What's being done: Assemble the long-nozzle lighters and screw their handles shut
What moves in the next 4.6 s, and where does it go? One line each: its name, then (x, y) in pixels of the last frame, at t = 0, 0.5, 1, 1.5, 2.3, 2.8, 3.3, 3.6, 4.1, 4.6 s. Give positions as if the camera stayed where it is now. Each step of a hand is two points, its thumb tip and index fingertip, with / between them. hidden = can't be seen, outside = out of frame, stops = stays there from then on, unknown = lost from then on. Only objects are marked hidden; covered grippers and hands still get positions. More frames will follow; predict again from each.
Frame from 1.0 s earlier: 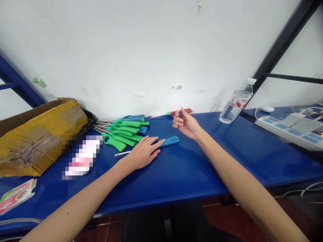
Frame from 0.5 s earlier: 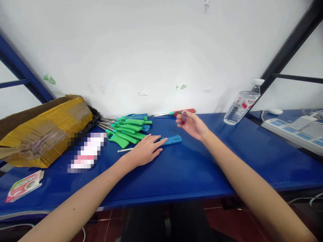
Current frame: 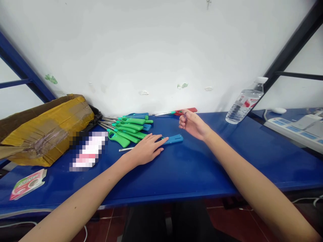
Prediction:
right hand: (185, 113)/(185, 115) (186, 113)/(185, 116) (189, 104)/(184, 115) (186, 110)/(187, 115) (184, 112)/(185, 115) (187, 109)/(185, 115) (183, 113)/(183, 115) (186, 111)/(188, 115) stops

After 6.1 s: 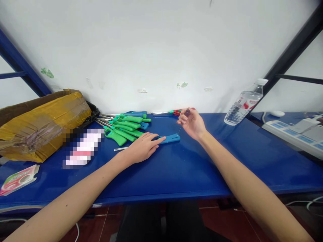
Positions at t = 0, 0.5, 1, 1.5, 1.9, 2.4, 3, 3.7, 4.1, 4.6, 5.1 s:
right hand: (188, 104)/(184, 113) (181, 111)/(183, 116) (184, 107)/(178, 115) (180, 110)/(180, 113) (186, 105)/(180, 110) (182, 110)/(183, 112) (182, 106)/(179, 114) (185, 107)/(180, 113) (184, 107)/(179, 116) (181, 111)/(179, 116) (181, 113)/(182, 117)

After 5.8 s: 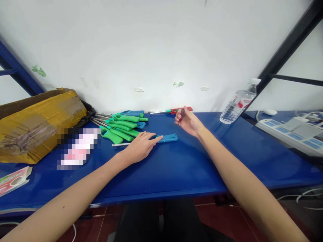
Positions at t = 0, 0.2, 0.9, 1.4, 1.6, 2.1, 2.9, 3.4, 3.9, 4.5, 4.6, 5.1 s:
blue long-nozzle lighter: (161, 139) (161, 139) (161, 139) (161, 139) (161, 139) (161, 139) (149, 129) (151, 120) (149, 137) (146, 136) (147, 137) (148, 138)
small red-handled screwdriver: (180, 122) (178, 122) (179, 122) (178, 122) (177, 122) (179, 115) (172, 121) stops
left hand: (154, 143)/(163, 137) (153, 143)/(162, 138) (154, 143)/(162, 137) (154, 143)/(163, 137) (154, 143)/(163, 138) (154, 144)/(162, 138) (149, 134)/(152, 118) (137, 122)/(141, 118) (125, 111)/(140, 111) (120, 112)/(133, 110) (122, 112)/(134, 110) (125, 112)/(139, 111)
right hand: (183, 105)/(179, 114) (183, 108)/(179, 114) (182, 105)/(181, 114) (182, 108)/(177, 113) (178, 110)/(173, 114) (183, 108)/(184, 109) (158, 139)/(156, 126) (160, 128)/(155, 121) (160, 123)/(143, 137) (165, 120)/(142, 136) (160, 124)/(140, 142) (152, 136)/(151, 145)

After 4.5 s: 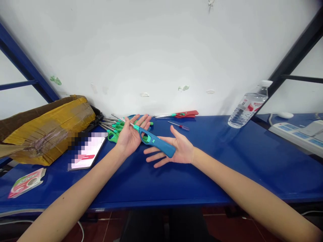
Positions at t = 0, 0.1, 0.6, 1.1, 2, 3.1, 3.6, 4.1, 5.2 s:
left hand: (126, 116)/(140, 114) (128, 116)/(140, 115) (131, 116)/(145, 116) (143, 121)/(151, 125) (148, 125)/(155, 128) (148, 125)/(155, 130) (148, 124)/(154, 131) (146, 123)/(153, 128) (147, 123)/(154, 125)
right hand: (171, 124)/(148, 141) (166, 129)/(145, 146) (158, 140)/(157, 149) (157, 138)/(155, 141) (156, 138)/(155, 142) (156, 139)/(158, 144) (157, 139)/(156, 143) (159, 137)/(154, 139) (161, 136)/(158, 142)

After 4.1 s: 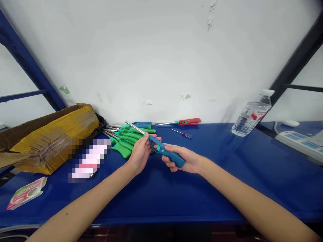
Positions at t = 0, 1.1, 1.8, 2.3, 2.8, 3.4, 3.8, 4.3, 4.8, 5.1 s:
left hand: (150, 131)/(157, 136) (151, 131)/(158, 133) (148, 130)/(154, 131) (147, 131)/(155, 134) (147, 130)/(157, 136) (148, 131)/(156, 136) (144, 130)/(153, 130) (141, 133)/(148, 125) (138, 130)/(147, 123) (157, 134)/(163, 136)
right hand: (163, 146)/(158, 148) (164, 145)/(161, 151) (161, 147)/(155, 147) (159, 149)/(156, 153) (158, 150)/(157, 155) (159, 149)/(156, 155) (160, 149)/(157, 154) (161, 147)/(158, 151) (160, 149)/(156, 151) (165, 146)/(162, 145)

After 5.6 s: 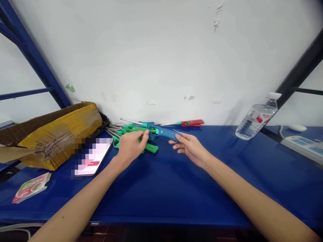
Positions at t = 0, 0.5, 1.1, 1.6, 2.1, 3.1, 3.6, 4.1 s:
blue long-nozzle lighter: (158, 132) (156, 141) (138, 131) stops
red long-nozzle lighter: (186, 124) (186, 124) (186, 124) (186, 124) (187, 124) (194, 138) (179, 149) (178, 150)
left hand: (150, 133)/(148, 138) (156, 144)/(162, 138) (139, 132)/(145, 128) (143, 134)/(145, 129) (145, 134)/(146, 130) (151, 133)/(151, 123) (168, 155)/(172, 146) (164, 150)/(169, 145)
right hand: (174, 135)/(172, 136) (167, 142)/(163, 142) (174, 138)/(170, 139) (197, 130)/(195, 129) (187, 126)/(184, 127) (190, 140)/(187, 141) (177, 154)/(172, 151) (185, 145)/(181, 148)

